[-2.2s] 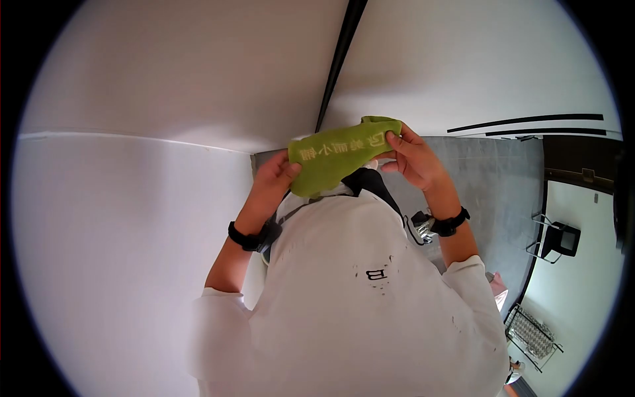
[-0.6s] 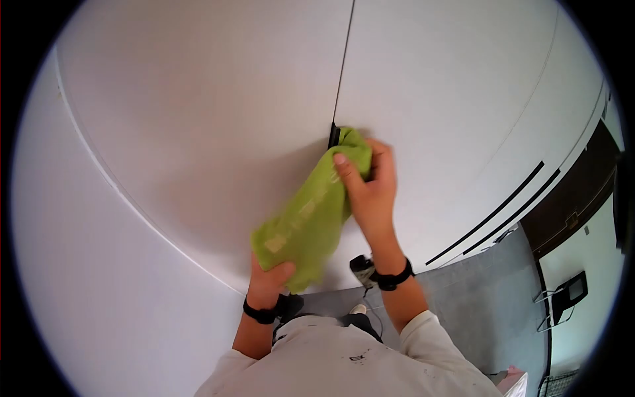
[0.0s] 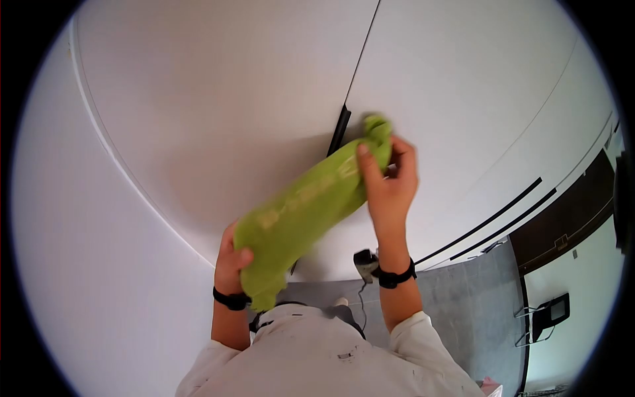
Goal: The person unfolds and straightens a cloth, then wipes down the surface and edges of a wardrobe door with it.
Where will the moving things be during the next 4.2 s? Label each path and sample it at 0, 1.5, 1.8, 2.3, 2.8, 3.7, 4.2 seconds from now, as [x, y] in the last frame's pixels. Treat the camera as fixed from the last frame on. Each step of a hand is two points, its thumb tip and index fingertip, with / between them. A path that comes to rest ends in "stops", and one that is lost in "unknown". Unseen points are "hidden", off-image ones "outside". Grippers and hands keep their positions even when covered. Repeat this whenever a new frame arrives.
green cloth with printed lettering: [303, 210] [281, 185] [292, 189] [374, 217] [554, 299] [588, 250] [603, 219]
left hand: [247, 256]/[260, 217] [193, 260]/[192, 250] [202, 240]/[206, 228] [282, 235]/[274, 221] [540, 338]/[550, 302] [570, 317]/[572, 265] unknown
right hand: [364, 150]/[384, 139] [342, 135]/[359, 121] [344, 146]/[358, 140] [435, 196]/[446, 198] [563, 265]/[565, 264] [599, 182]/[595, 179] [600, 178]/[599, 166]

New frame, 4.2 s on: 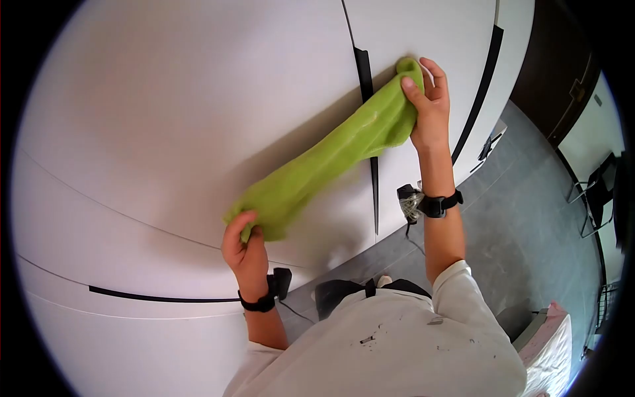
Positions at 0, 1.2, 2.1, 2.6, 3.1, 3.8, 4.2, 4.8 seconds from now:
green cloth with printed lettering: [332, 157] [348, 134] [295, 140] [258, 154] [264, 197] [294, 223] [290, 162] [275, 152]
left hand: [254, 231]/[250, 213] [267, 112]/[277, 97] [193, 175]/[194, 159] [178, 190]/[181, 177] [183, 179]/[187, 166] [253, 189]/[262, 176] [208, 165]/[209, 146] [176, 183]/[174, 169]
right hand: [406, 81]/[418, 62] [403, 101]/[404, 99] [382, 61]/[388, 54] [352, 70]/[362, 59] [359, 79]/[358, 74] [338, 223]/[334, 205] [371, 112]/[369, 104] [330, 94]/[341, 85]

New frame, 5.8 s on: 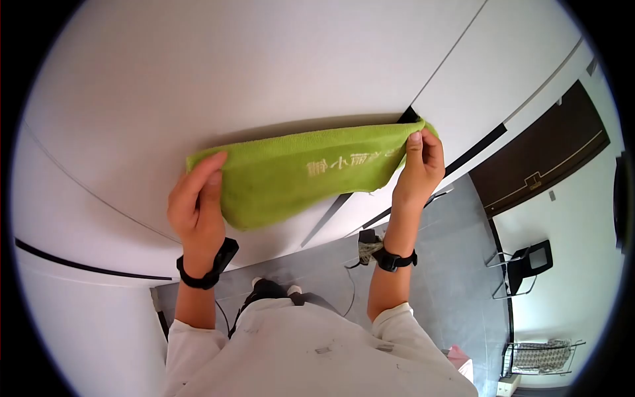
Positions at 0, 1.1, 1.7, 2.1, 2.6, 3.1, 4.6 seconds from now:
green cloth with printed lettering: [310, 167] [319, 161] [318, 155] [333, 149] [286, 167] [296, 164] [350, 187]
left hand: [213, 173]/[219, 156] [192, 181]/[192, 162] [192, 181]/[192, 168] [184, 176]/[183, 156] [172, 186]/[171, 175] [154, 196]/[156, 186] [220, 208]/[215, 185]
right hand: [415, 130]/[415, 130] [387, 132]/[401, 131] [386, 124]/[396, 131] [404, 121]/[407, 124] [404, 130]/[399, 127] [403, 138]/[402, 128] [411, 158]/[404, 159]

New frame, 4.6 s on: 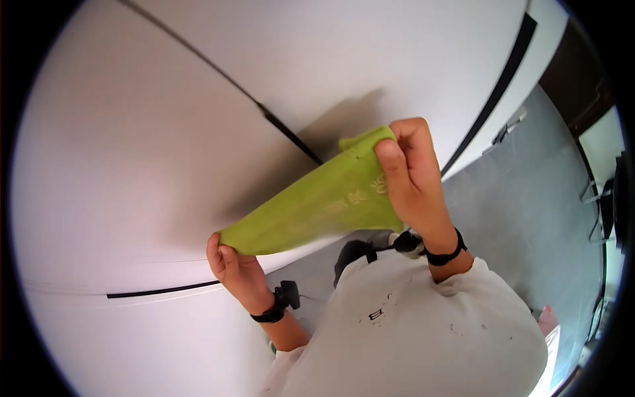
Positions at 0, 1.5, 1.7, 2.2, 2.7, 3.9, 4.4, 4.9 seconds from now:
green cloth with printed lettering: [319, 201] [364, 231] [360, 231] [354, 233] [357, 234] [290, 328] [230, 341] [167, 314]
left hand: [219, 249]/[213, 231] [333, 236]/[347, 219] [320, 236]/[340, 220] [322, 233]/[326, 219] [325, 225]/[336, 211] [295, 347]/[303, 349] [227, 356]/[236, 346] [171, 330]/[168, 327]
right hand: [380, 144]/[384, 140] [368, 180]/[356, 196] [376, 172]/[364, 188] [366, 178]/[354, 190] [371, 219]/[361, 186] [304, 328]/[301, 326] [232, 332]/[237, 333] [173, 311]/[165, 298]

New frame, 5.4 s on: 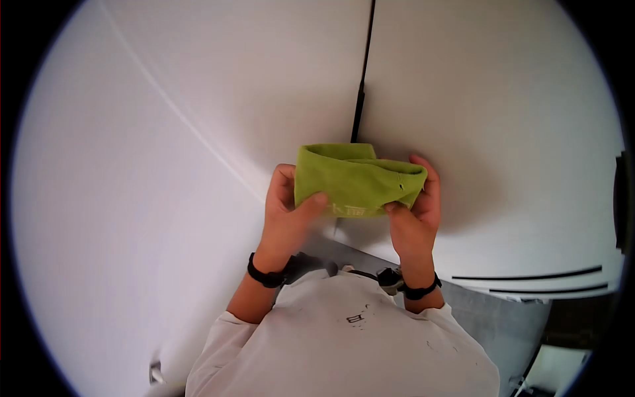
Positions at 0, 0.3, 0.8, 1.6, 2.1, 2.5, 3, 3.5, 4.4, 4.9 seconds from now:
green cloth with printed lettering: [355, 181] [366, 172] [337, 176] [345, 180] [331, 187] [362, 196] [334, 189] [331, 203] [315, 193] [316, 158]
left hand: [320, 195]/[306, 167] [324, 178]/[323, 148] [300, 187]/[314, 149] [304, 195]/[326, 168] [303, 200]/[307, 167] [326, 206]/[340, 191] [301, 205]/[324, 159] [303, 192]/[315, 176] [288, 216]/[330, 184] [284, 192]/[291, 120]
right hand: [389, 204]/[412, 155] [408, 187]/[423, 157] [355, 216]/[377, 167] [385, 207]/[388, 187] [348, 220]/[393, 159] [386, 223]/[416, 185] [350, 226]/[369, 182] [350, 220]/[353, 211] [329, 214]/[342, 183] [344, 170]/[375, 137]

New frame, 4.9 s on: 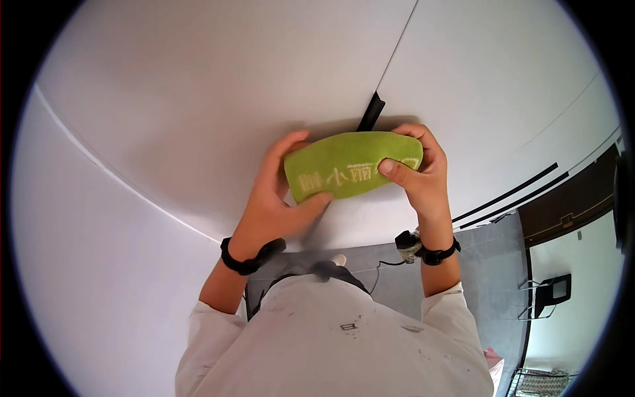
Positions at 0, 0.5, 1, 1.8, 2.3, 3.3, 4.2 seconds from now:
green cloth with printed lettering: [350, 164] [353, 147] [381, 152] [377, 137] [379, 134] [379, 126] [377, 115]
left hand: [330, 205]/[310, 136] [310, 164]/[292, 124] [342, 157]/[331, 128] [334, 141]/[314, 111] [331, 162]/[309, 120] [353, 134]/[324, 95] [348, 120]/[292, 84]
right hand: [381, 166]/[391, 133] [389, 152]/[405, 121] [419, 155]/[431, 137] [414, 141]/[430, 128] [418, 130]/[429, 113] [405, 131]/[413, 121] [431, 121]/[404, 111]

